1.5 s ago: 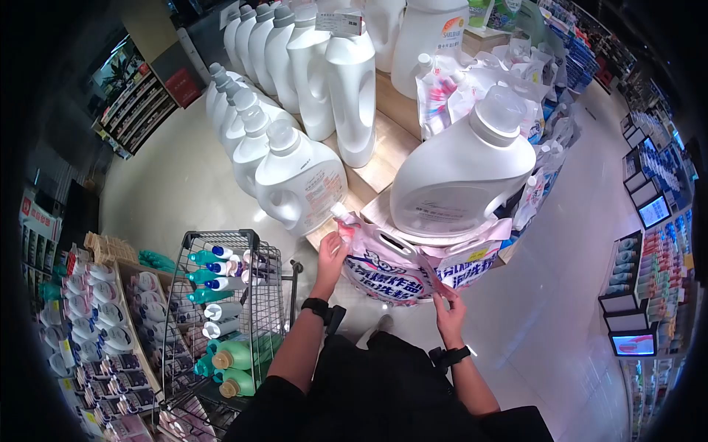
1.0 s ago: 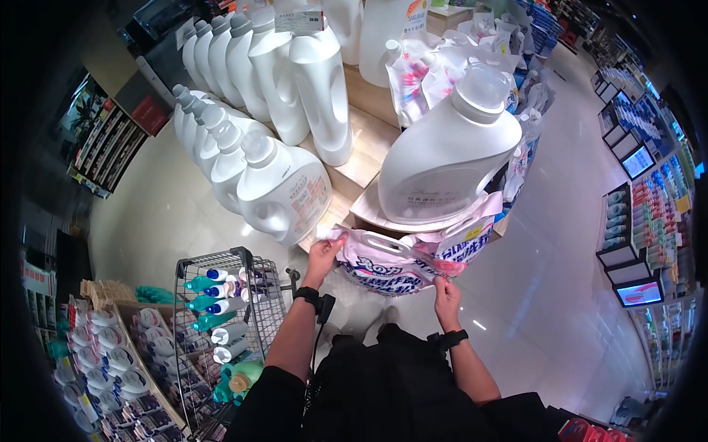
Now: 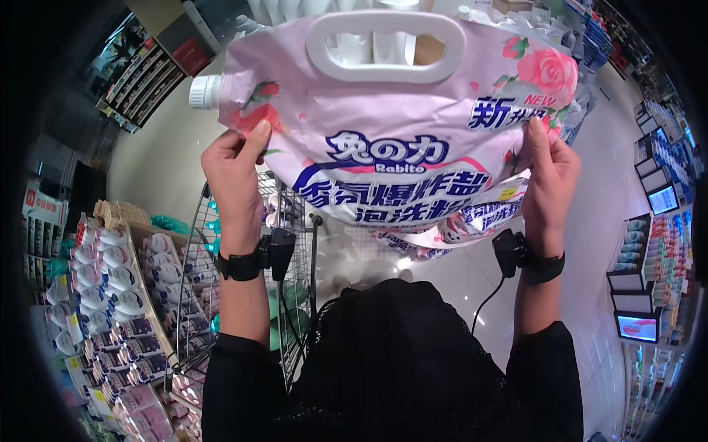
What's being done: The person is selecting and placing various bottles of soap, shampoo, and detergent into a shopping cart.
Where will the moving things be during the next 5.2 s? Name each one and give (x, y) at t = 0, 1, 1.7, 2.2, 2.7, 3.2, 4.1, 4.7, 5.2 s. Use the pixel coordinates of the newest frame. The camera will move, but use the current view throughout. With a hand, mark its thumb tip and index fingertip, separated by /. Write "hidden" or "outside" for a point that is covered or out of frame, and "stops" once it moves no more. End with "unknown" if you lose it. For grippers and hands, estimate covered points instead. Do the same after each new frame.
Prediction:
pink Rabito detergent pouch: (393, 130) (318, 132) (364, 158) (354, 151) (341, 159) (351, 182) (298, 204) (214, 285) (154, 344)
left hand: (265, 121)/(268, 130) (240, 192)/(237, 185) (367, 223)/(353, 230) (381, 218)/(369, 219) (284, 192)/(284, 187) (301, 238)/(334, 219) (274, 290)/(282, 249) (148, 333)/(119, 323) (116, 360)/(114, 359)
right hand: (534, 123)/(514, 129) (379, 61)/(374, 80) (341, 254)/(368, 209) (359, 227)/(369, 217) (370, 208)/(366, 223) (412, 238)/(401, 241) (390, 204)/(381, 208) (240, 287)/(263, 298) (175, 289)/(185, 293)

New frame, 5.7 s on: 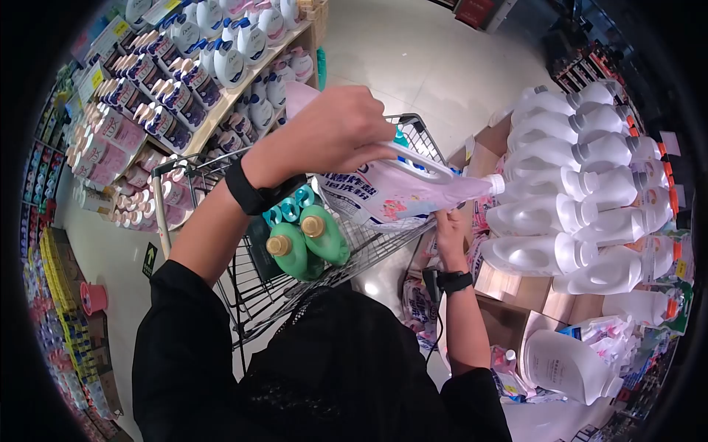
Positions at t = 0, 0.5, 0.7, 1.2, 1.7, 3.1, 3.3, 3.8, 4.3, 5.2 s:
pink Rabito detergent pouch: (387, 188) (401, 206) (403, 201) (390, 195) (384, 192) (334, 247) (338, 224) (336, 184) (408, 125) (456, 53)
wire shopping cart: (304, 227) (304, 227) (304, 227) (304, 227) (304, 227) (195, 312) (228, 269) (216, 217) (329, 125) (429, 27)
left hand: (390, 162)/(373, 146) (395, 202)/(386, 192) (383, 214)/(376, 206) (384, 214)/(383, 204) (393, 232)/(395, 216) (242, 390)/(247, 384) (203, 284)/(203, 281) (229, 263)/(221, 265) (263, 210)/(247, 217) (326, 97)/(311, 103)
right hand: (436, 203)/(429, 215) (429, 237)/(432, 248) (439, 246)/(445, 237) (431, 264)/(432, 261) (384, 247)/(387, 260) (269, 369)/(275, 363) (261, 365)/(269, 362) (302, 345)/(295, 348) (391, 316)/(411, 300) (463, 195)/(469, 180)

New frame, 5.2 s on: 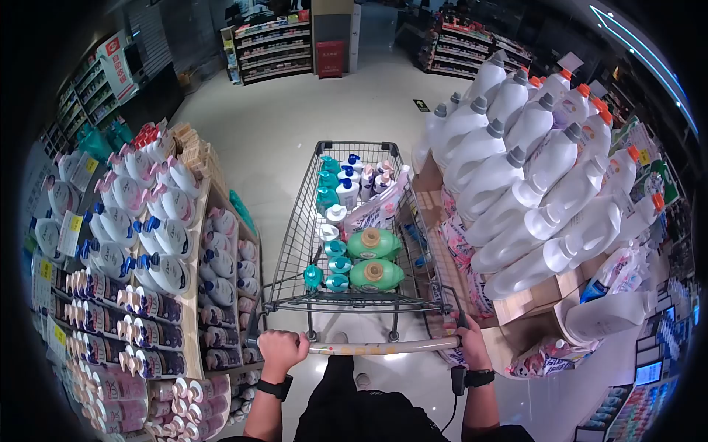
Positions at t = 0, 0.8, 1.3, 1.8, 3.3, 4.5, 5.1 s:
pink Rabito detergent pouch: (376, 208) (351, 123) (364, 101) (420, 101) (431, 72) (422, 57) (433, 61)
wire shopping cart: (356, 241) (334, 137) (349, 112) (411, 112) (419, 76) (413, 57) (419, 63)
left hand: (302, 336)/(293, 346) (276, 198)/(269, 206) (285, 159)/(277, 166) (357, 150)/(349, 156) (412, 95)/(407, 97) (398, 74)/(395, 75) (391, 65)/(388, 65)
right hand: (454, 332)/(451, 315) (404, 214)/(404, 206) (398, 179)/(398, 173) (457, 173)/(457, 170) (473, 42)/(471, 39) (418, 79)/(421, 84) (407, 76)/(409, 74)

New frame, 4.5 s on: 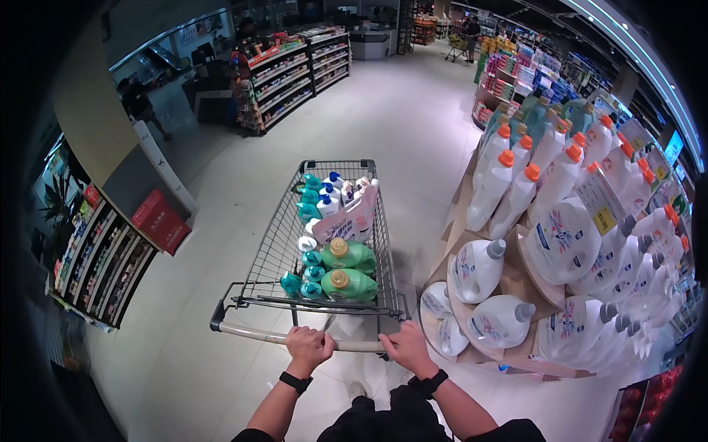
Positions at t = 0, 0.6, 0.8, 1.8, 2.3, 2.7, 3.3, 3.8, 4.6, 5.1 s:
pink Rabito detergent pouch: (346, 221) (365, 186) (369, 175) (373, 136) (382, 131) (389, 129) (399, 119) (415, 115) (434, 105) (443, 110)
wire shopping cart: (326, 251) (338, 208) (338, 196) (343, 142) (351, 135) (363, 128) (375, 116) (392, 109) (411, 98) (423, 101)
left hand: (323, 334)/(319, 342) (288, 284)/(281, 285) (284, 266)/(275, 266) (298, 185)/(275, 173) (298, 170)/(279, 153) (296, 156)/(282, 140) (309, 136)/(300, 119) (325, 123)/(322, 105) (354, 101)/(351, 86) (363, 99)/(361, 88)
right hand: (379, 339)/(390, 346) (346, 330)/(344, 310) (340, 319)/(330, 289) (348, 184)/(350, 184) (371, 162)/(379, 163) (369, 152)/(377, 152) (380, 137)/(387, 137) (395, 125)/(402, 126) (419, 111)/(422, 112) (429, 111)/(432, 112)

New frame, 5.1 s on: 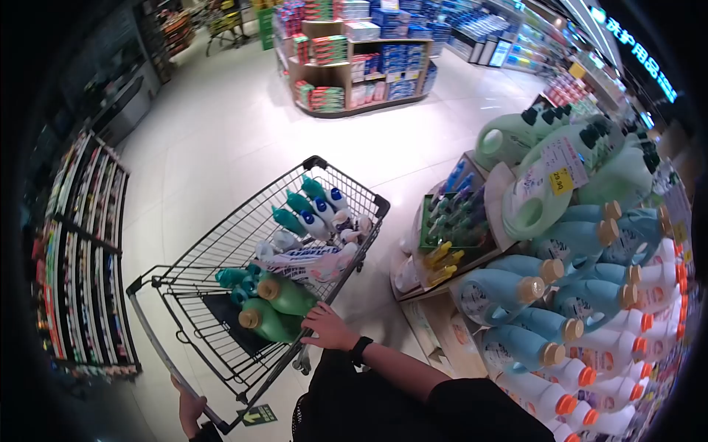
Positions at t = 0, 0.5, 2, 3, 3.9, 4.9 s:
pink Rabito detergent pouch: (310, 263) (316, 236) (351, 162) (381, 127) (404, 110) (436, 101)
wire shopping cart: (262, 282) (271, 245) (311, 162) (341, 122) (374, 104) (408, 97)
left hand: (200, 401)/(168, 372) (193, 348)/(169, 317) (206, 237)/(191, 207) (251, 167)/(238, 140) (291, 130)/(279, 108) (332, 100)/(333, 94)
right hand: (304, 338)/(306, 327) (302, 302)/(305, 294) (328, 201)/(331, 198) (361, 156)/(362, 159) (391, 133)/(392, 135) (427, 122)/(430, 123)

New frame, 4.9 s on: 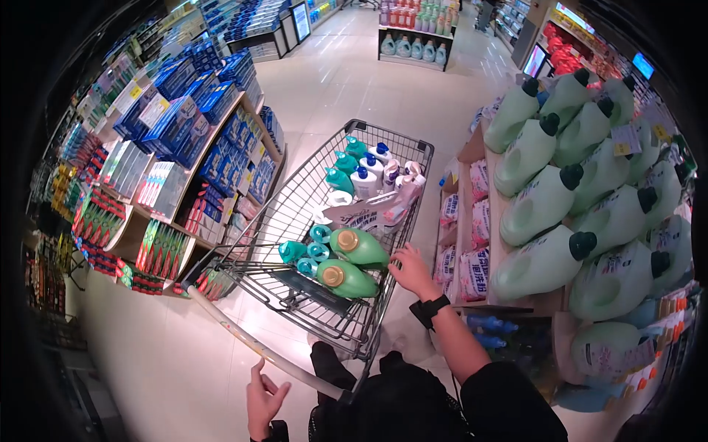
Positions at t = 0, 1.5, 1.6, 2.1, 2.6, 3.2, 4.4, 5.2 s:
pink Rabito detergent pouch: (372, 214) (386, 133) (389, 131) (402, 117) (408, 107) (417, 93) (436, 65) (448, 54)
wire shopping cart: (332, 243) (359, 153) (363, 148) (375, 136) (382, 123) (393, 107) (417, 72) (430, 58)
left hand: (276, 384)/(264, 369) (290, 228)/(285, 233) (292, 224)/(287, 229) (306, 202)/(297, 207) (316, 182)/(305, 188) (331, 156)/(324, 160) (357, 96)/(351, 99) (378, 72)/(370, 73)
right hand: (392, 268)/(394, 262) (399, 267)/(401, 276) (401, 262)/(403, 272) (411, 238)/(412, 250) (417, 219)/(417, 229) (426, 189)/(426, 198) (430, 123)/(429, 128) (432, 98)/(431, 102)

